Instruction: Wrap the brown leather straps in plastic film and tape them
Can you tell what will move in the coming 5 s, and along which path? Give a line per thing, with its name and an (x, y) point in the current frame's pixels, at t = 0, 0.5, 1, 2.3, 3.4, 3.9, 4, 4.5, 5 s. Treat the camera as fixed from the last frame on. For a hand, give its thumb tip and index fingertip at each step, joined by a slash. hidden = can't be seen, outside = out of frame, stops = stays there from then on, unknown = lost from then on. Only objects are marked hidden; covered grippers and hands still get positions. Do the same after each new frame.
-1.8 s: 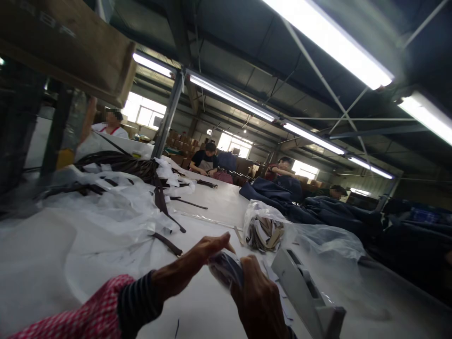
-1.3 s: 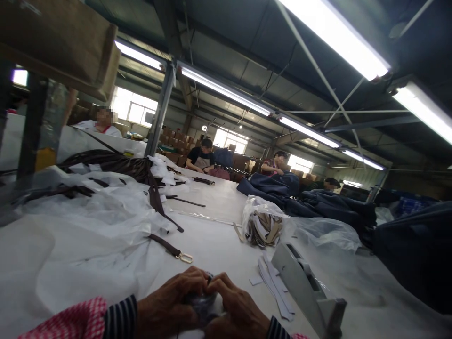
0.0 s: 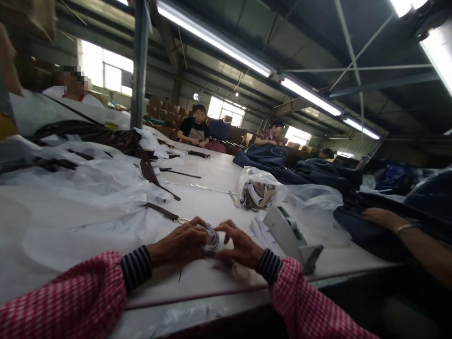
coiled brown strap in plastic film: (210, 240) (212, 240) (209, 239) (231, 212) hidden (238, 227) (237, 227) (240, 232) (247, 251)
white paper strip: hidden hidden hidden hidden (252, 238) (249, 235) (248, 232) (255, 239) (246, 247)
left hand: (209, 253)/(208, 255) (207, 253)/(207, 253) (206, 250)/(210, 251) (240, 191)/(235, 210) unknown
right hand: (217, 254)/(215, 234) (213, 257)/(211, 246) (239, 244)/(237, 235) (263, 237)/(268, 241) (258, 246)/(263, 260) (247, 228)/(248, 240) (249, 228)/(248, 235) (259, 246)/(248, 241) (248, 259)/(243, 263)

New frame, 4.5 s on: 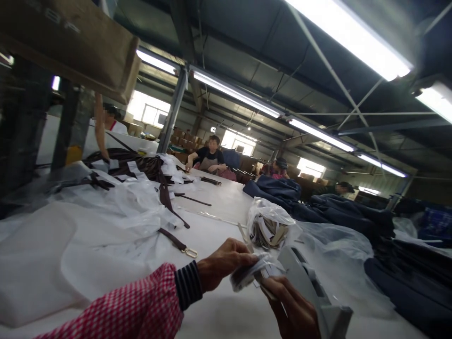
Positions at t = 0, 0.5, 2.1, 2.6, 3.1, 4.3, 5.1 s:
coiled brown strap in plastic film: (249, 272) (255, 298) (237, 280) (242, 285) (242, 278) (237, 268) (250, 255)
white paper strip: (264, 282) (254, 292) hidden (243, 302) (243, 280) (242, 276) (249, 256)
left hand: (262, 254)/(251, 267) (253, 300)/(248, 307) unknown
right hand: (269, 293)/(257, 284) (256, 310)/(251, 314) (250, 303)/(247, 316) (253, 313)/(245, 312) (253, 298)/(244, 275) (339, 293)/(347, 304) (339, 315)/outside

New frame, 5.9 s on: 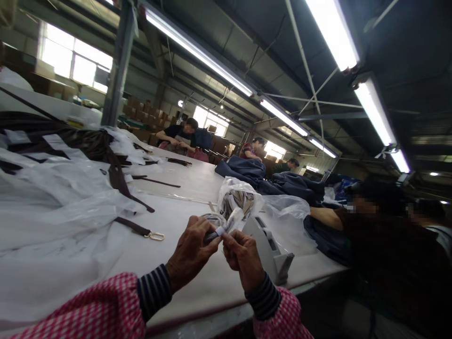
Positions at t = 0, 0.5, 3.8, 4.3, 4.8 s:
coiled brown strap in plastic film: (213, 229) (221, 234) hidden hidden hidden
left hand: (219, 236)/(215, 243) (219, 228)/(214, 243) (101, 232)/(110, 216) (88, 225)/(91, 228) (78, 237)/(95, 235)
right hand: (223, 232)/(229, 248) (225, 229)/(227, 246) (173, 269)/(176, 270) (115, 170)/(118, 180) (105, 175)/(109, 181)

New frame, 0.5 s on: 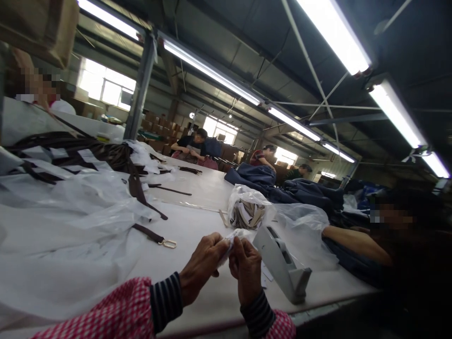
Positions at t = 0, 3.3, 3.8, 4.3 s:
left hand: (229, 237)/(225, 253) (120, 237)/(128, 222) (109, 230)/(112, 233) (101, 241)/(114, 240)
right hand: (236, 238)/(238, 257) (185, 277)/(187, 279) (134, 180)/(136, 188) (126, 184)/(128, 190)

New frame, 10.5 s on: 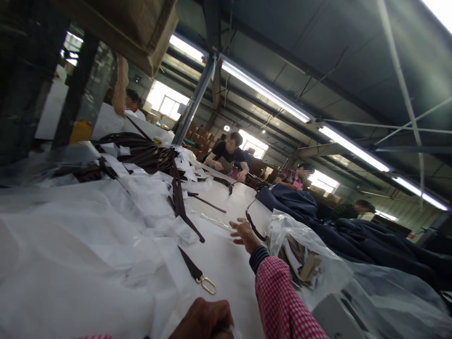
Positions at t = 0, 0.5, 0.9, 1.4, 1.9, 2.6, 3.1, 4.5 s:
strip of translucent plastic film: hidden hidden hidden (224, 285) outside outside outside hidden
brown leather strap with buckle and gold clasp: (250, 218) (250, 217) (250, 216) (254, 272) outside outside outside outside

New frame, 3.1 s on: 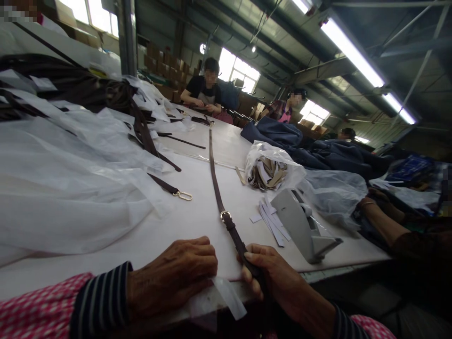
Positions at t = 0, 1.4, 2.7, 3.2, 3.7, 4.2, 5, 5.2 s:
strip of translucent plastic film: (222, 297) (162, 317) outside outside outside outside outside hidden
brown leather strap with buckle and gold clasp: (230, 224) (287, 183) hidden (155, 155) (147, 173) hidden hidden hidden
left hand: (213, 277)/(203, 289) (181, 278)/(168, 287) outside outside outside outside (101, 298)/(98, 303) unknown
right hand: (243, 254)/(248, 263) (300, 219)/(276, 213) unknown

